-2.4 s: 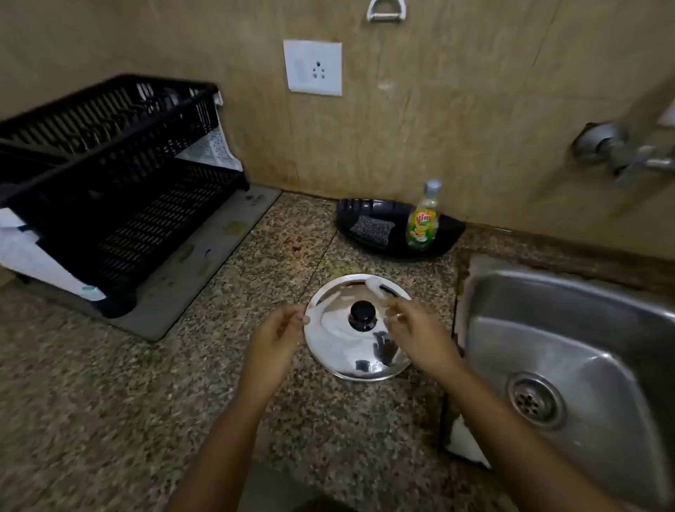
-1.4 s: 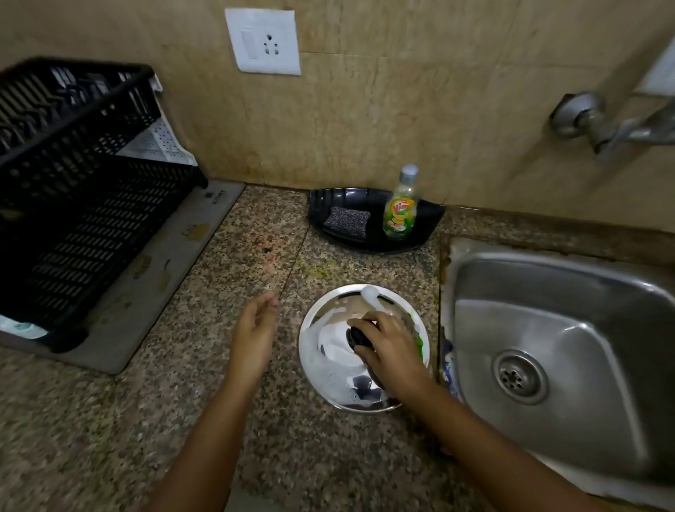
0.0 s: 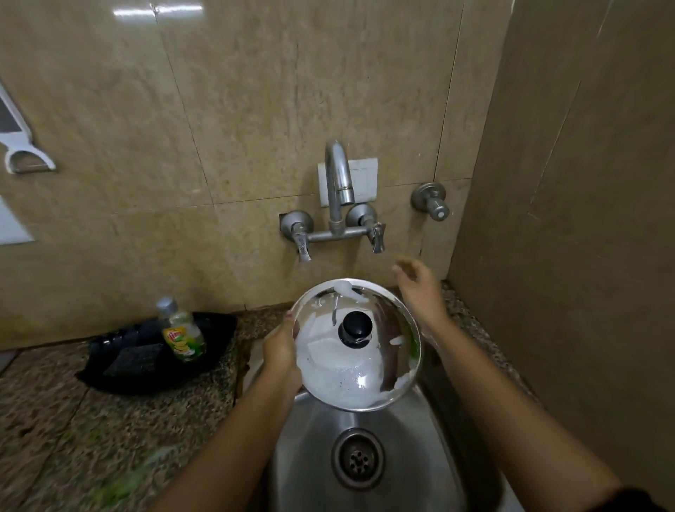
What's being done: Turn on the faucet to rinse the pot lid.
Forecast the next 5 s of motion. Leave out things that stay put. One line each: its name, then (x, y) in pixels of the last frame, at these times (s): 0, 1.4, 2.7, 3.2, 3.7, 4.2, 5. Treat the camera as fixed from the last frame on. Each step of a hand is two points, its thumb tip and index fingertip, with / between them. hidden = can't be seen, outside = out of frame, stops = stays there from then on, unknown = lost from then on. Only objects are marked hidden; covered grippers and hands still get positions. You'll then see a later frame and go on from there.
steel pot lid with black knob: (355, 343) (331, 339) (379, 337) (368, 334) (348, 338) (357, 338) (354, 328)
left hand: (294, 311)/(310, 320) (269, 317)/(283, 326) (325, 315)/(340, 316) (311, 315)/(328, 317) (293, 314)/(308, 319) (302, 309)/(316, 315) (293, 303)/(309, 315)
right hand: (393, 267)/(394, 258) (393, 315)/(385, 300) (352, 326)/(348, 300) (331, 339)/(334, 309) (393, 332)/(383, 306) (364, 295)/(352, 284) (367, 286)/(361, 269)

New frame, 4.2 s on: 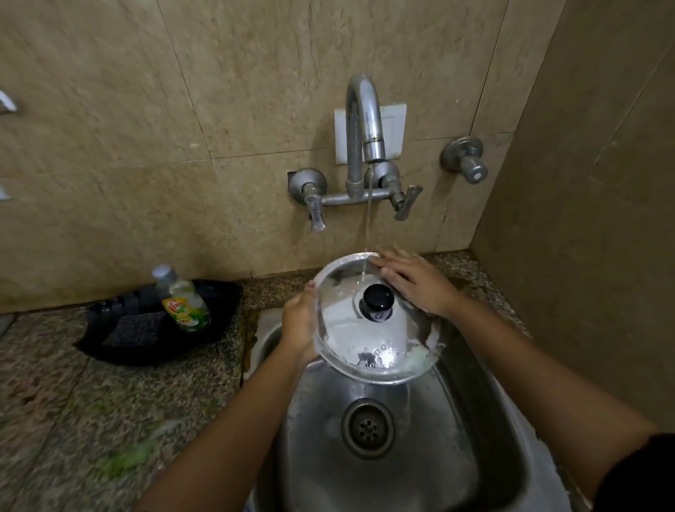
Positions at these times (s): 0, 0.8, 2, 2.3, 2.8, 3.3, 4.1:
steel pot lid with black knob: (377, 317) (374, 305) (391, 314) (381, 300) (361, 315) (353, 342) (361, 352)
left hand: (314, 282)/(330, 289) (305, 277)/(323, 290) (321, 283)/(342, 288) (310, 278)/(330, 287) (294, 290)/(310, 307) (300, 326)/(330, 359) (303, 335)/(323, 341)
right hand: (384, 268)/(370, 255) (388, 259)/(381, 239) (334, 299)/(335, 264) (329, 328)/(318, 295) (383, 298)/(377, 270) (396, 334)/(387, 325) (345, 385)/(336, 351)

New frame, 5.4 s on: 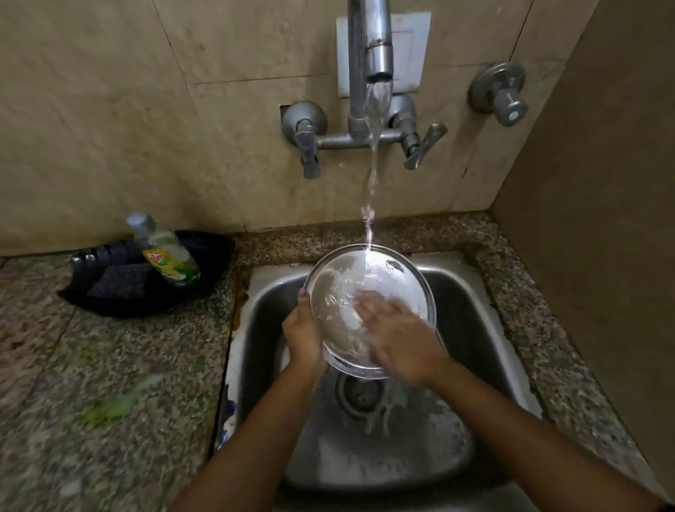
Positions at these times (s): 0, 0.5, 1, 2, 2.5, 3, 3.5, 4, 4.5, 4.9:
steel pot lid with black knob: (369, 310) (371, 319) (365, 310) (373, 308) (370, 312) (371, 307) (375, 332) (392, 299) (376, 296) (391, 298)
left hand: (307, 290)/(327, 299) (313, 294)/(330, 306) (337, 277)/(335, 277) (349, 277)/(347, 272) (352, 273)/(356, 267) (341, 273)/(342, 268) (355, 282)/(359, 274) (317, 254)/(339, 270) (302, 262)/(324, 279) (315, 265)/(334, 284)
right hand: (366, 337)/(355, 299) (386, 308)/(387, 273) (352, 225)/(364, 251) (342, 239)/(363, 250) (331, 253)/(368, 258) (347, 235)/(364, 250) (323, 264)/(358, 262) (326, 292)/(322, 255) (323, 316)/(319, 275) (335, 272)/(343, 231)

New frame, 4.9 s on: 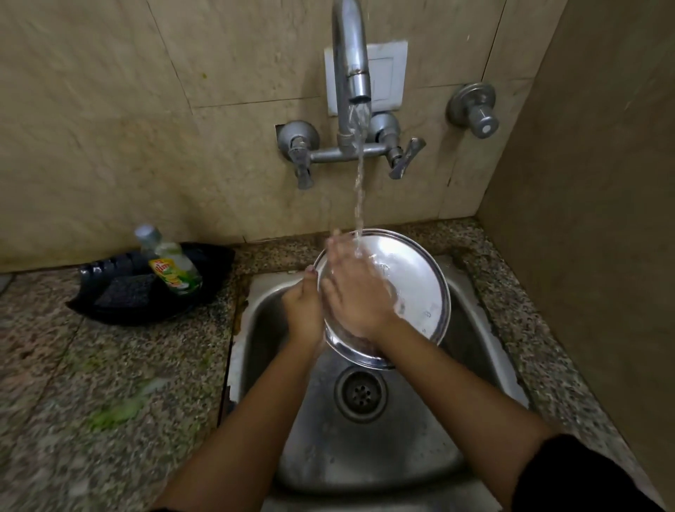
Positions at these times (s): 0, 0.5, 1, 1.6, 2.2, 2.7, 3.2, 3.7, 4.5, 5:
steel pot lid with black knob: (382, 298) (376, 320) (367, 313) (359, 284) (352, 315) (362, 294) (357, 290) (362, 299) (354, 311) (360, 304)
left hand: (310, 269)/(329, 286) (339, 282)/(338, 291) (333, 272)/(334, 269) (322, 265)/(323, 260) (326, 271)/(329, 268) (296, 259)/(317, 274) (290, 261)/(312, 277) (295, 265)/(314, 282) (302, 278)/(315, 294) (309, 265)/(322, 276)
right hand: (329, 276)/(336, 237) (348, 246)/(351, 247) (311, 261)/(330, 261) (367, 211)/(387, 229) (315, 249)/(342, 254) (315, 314)/(309, 276) (308, 321)/(300, 281) (306, 330)/(302, 283) (392, 261)/(390, 281) (354, 232)/(358, 238)

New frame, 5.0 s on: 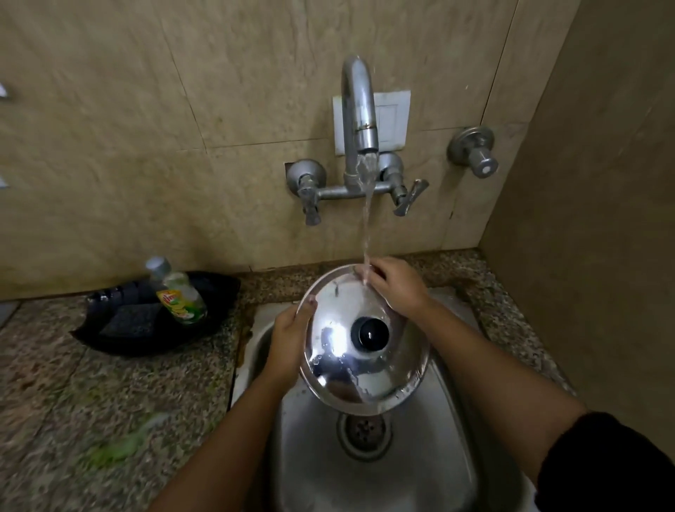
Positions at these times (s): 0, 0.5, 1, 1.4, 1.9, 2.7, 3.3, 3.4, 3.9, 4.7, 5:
steel pot lid with black knob: (365, 339) (364, 348) (360, 325) (347, 316) (364, 309) (384, 305) (342, 332) (345, 340) (366, 340) (374, 317) (366, 319)
left hand: (315, 299)/(328, 310) (339, 297)/(340, 305) (317, 287)/(325, 293) (288, 278)/(305, 297) (301, 283)/(321, 300) (338, 257)/(346, 281) (283, 284)/(296, 304) (296, 301)/(306, 319) (298, 306)/(325, 308) (306, 287)/(328, 299) (300, 287)/(321, 301)
right hand: (359, 266)/(363, 271) (337, 278)/(337, 274) (364, 251)/(367, 254) (376, 305)/(369, 274) (344, 349)/(334, 312) (407, 258)/(405, 233) (386, 323)/(374, 299) (379, 322)/(369, 306) (382, 275)/(392, 292) (317, 308)/(321, 265) (353, 387)/(342, 348)

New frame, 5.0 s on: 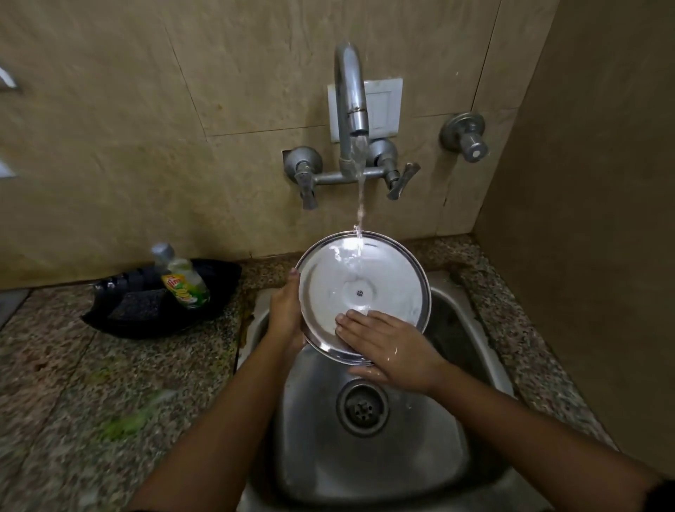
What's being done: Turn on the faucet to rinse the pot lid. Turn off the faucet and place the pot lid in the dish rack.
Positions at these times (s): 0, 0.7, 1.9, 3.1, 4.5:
steel pot lid with black knob: (362, 298) (380, 298) (327, 293) (350, 284) outside
left hand: (298, 268)/(319, 282) (314, 290)/(329, 291) (256, 271)/(273, 282) (264, 297)/(283, 280) outside
right hand: (350, 361)/(339, 325) (423, 259)/(413, 265) (391, 186)/(397, 181) (410, 247)/(394, 244) outside

